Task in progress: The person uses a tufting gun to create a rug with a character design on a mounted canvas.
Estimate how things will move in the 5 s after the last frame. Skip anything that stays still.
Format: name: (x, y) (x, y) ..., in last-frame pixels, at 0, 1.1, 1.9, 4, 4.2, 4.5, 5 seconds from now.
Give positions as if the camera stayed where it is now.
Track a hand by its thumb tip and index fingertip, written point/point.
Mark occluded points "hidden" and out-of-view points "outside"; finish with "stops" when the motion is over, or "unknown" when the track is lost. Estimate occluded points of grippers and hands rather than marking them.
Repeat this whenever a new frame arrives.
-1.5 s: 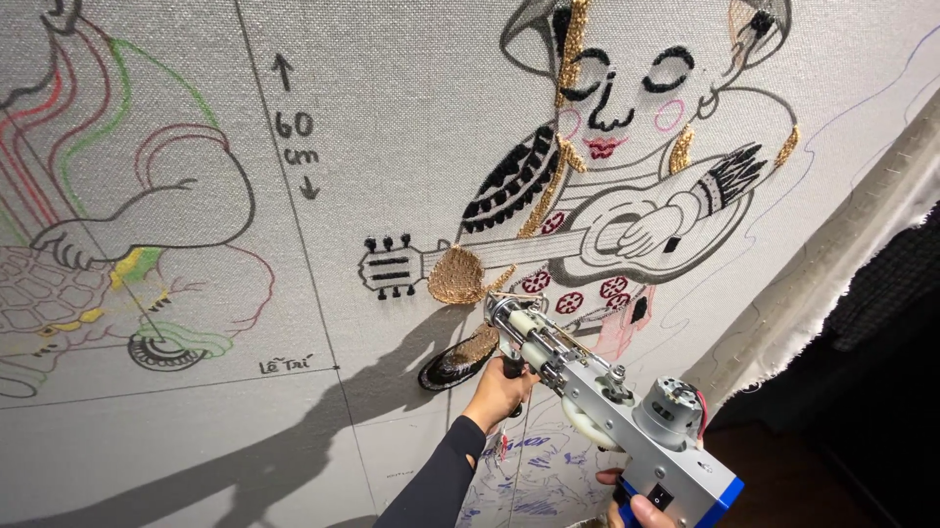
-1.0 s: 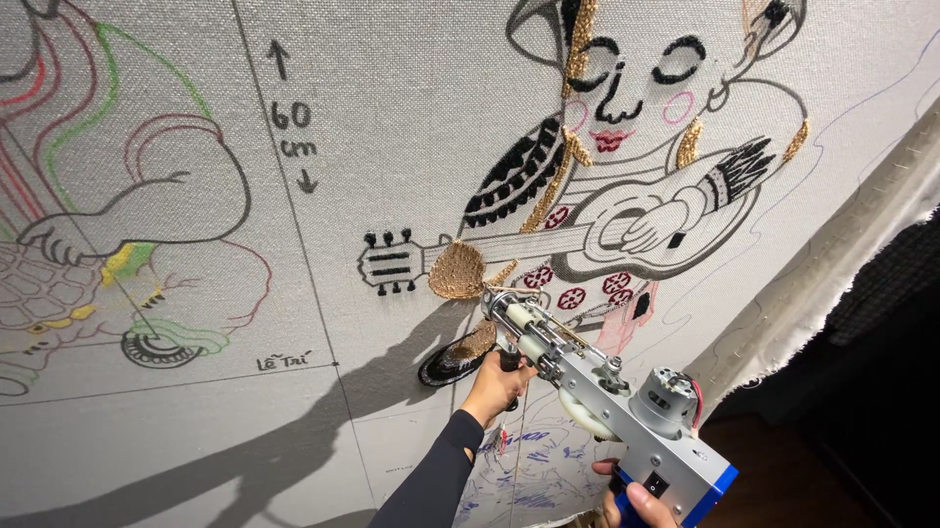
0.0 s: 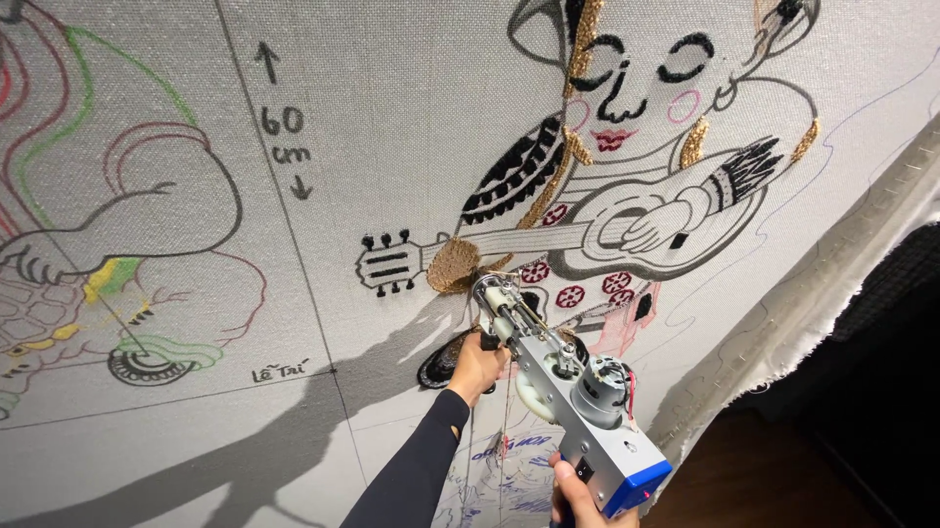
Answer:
silver and blue tufting gun: (566, 393) (576, 370) (644, 409) hidden hidden hidden (632, 407)
left hand: (508, 350)/(503, 355) (513, 327)/(506, 333) (560, 371)/(551, 365) (490, 286)/(484, 288) (492, 298)/(485, 297) (498, 288)/(484, 285) (494, 329)/(484, 335)
right hand: (561, 464)/(574, 445) (574, 447)/(574, 428) (678, 511)/(637, 470) unknown

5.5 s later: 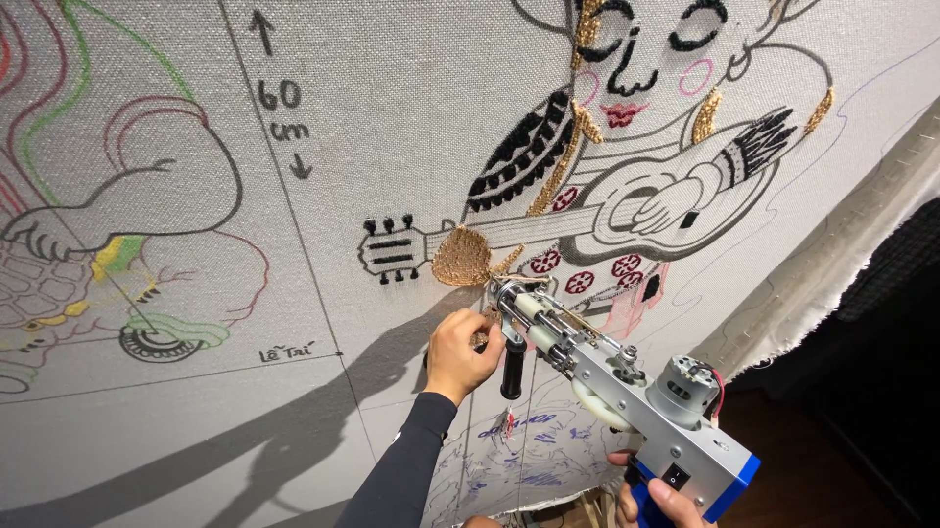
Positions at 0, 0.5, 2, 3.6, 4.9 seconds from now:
silver and blue tufting gun: (617, 390) (601, 387) (555, 370) (645, 393) (567, 376)
left hand: (497, 328)/(488, 331) (533, 357)/(523, 352) (496, 312)/(486, 325) (553, 353)/(553, 346) (513, 336)/(513, 338)
right hand: (656, 485)/(622, 458) (622, 475)/(600, 451) (550, 448)/(563, 422) (681, 501)/(642, 461) (576, 457)/(596, 416)

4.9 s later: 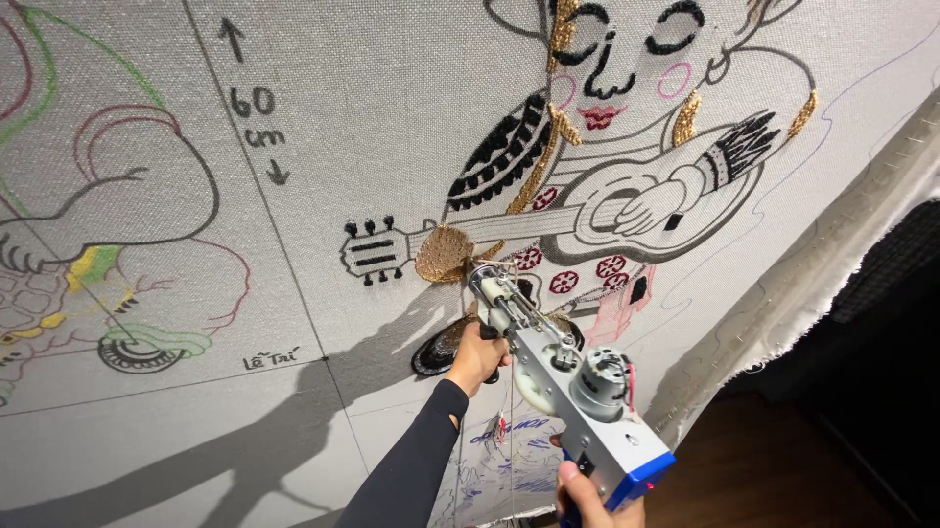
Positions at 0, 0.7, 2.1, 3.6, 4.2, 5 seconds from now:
silver and blue tufting gun: (558, 383) (562, 362) (567, 394) (462, 442) (457, 440) (459, 449)
left hand: (505, 342)/(505, 343) (508, 318)/(507, 320) (472, 380)/(474, 392) (391, 445)/(395, 458) (387, 452)/(393, 463) (386, 458)/(396, 455)
right hand: (565, 467)/(586, 425) (562, 442)/(562, 430) (723, 505)/(645, 470) (477, 292)/(488, 293) (477, 299)/(488, 295) (483, 295)/(495, 304)

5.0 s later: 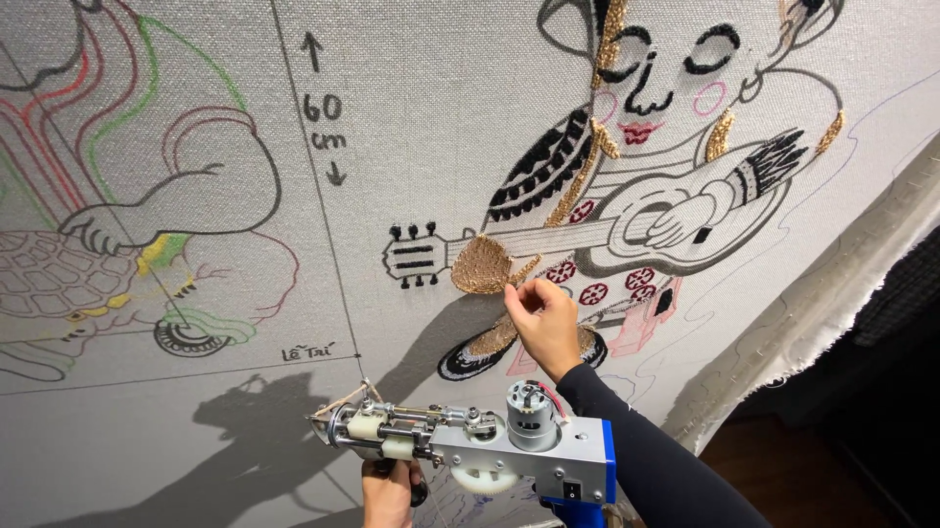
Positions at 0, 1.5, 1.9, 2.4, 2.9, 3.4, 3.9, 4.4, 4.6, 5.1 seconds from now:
left hand: (406, 449)/(416, 446) (411, 451)/(416, 453) (406, 452)/(413, 453) (412, 451)/(416, 450) (409, 455)/(413, 455) (414, 452)/(416, 454) (416, 459)/(419, 464) (418, 459)/(422, 457) (417, 466)/(420, 470) (419, 444)/(422, 456)
right hand: (510, 292)/(520, 301) (507, 251)/(514, 253) (514, 261)/(523, 262) (512, 265)/(523, 262) (511, 256)/(520, 260) (529, 271)/(534, 263) (515, 288)/(521, 257) (513, 300)/(515, 257) (509, 299)/(509, 253) (514, 308)/(513, 254)

